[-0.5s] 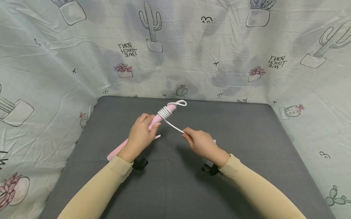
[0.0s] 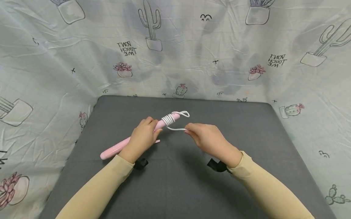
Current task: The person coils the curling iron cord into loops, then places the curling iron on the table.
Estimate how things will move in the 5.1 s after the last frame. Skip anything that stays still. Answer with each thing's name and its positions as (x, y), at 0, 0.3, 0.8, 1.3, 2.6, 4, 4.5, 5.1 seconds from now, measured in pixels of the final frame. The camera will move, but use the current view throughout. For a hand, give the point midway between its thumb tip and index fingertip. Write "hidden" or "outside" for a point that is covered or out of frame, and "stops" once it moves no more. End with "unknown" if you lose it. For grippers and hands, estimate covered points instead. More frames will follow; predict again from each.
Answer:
pink curling iron: (141, 136) (149, 141) (156, 148) (156, 144) (160, 131) (148, 131) (158, 138) (160, 134)
white curling iron cord: (169, 120) (179, 135) (185, 151) (183, 137) (172, 118) (175, 123) (185, 143) (184, 135)
left hand: (157, 127) (166, 139) (172, 152) (171, 143) (162, 131) (161, 128) (171, 141) (171, 136)
right hand: (185, 134) (180, 129) (184, 122) (183, 133) (185, 134) (182, 135) (187, 123) (187, 126)

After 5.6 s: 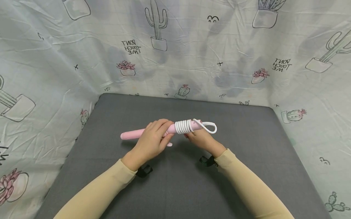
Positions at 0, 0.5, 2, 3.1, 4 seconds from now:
pink curling iron: (161, 131) (157, 129) (150, 134) (157, 136) hidden
white curling iron cord: (184, 127) (180, 121) (180, 131) (181, 134) hidden
right hand: (184, 136) (180, 137) (184, 146) (178, 133) unknown

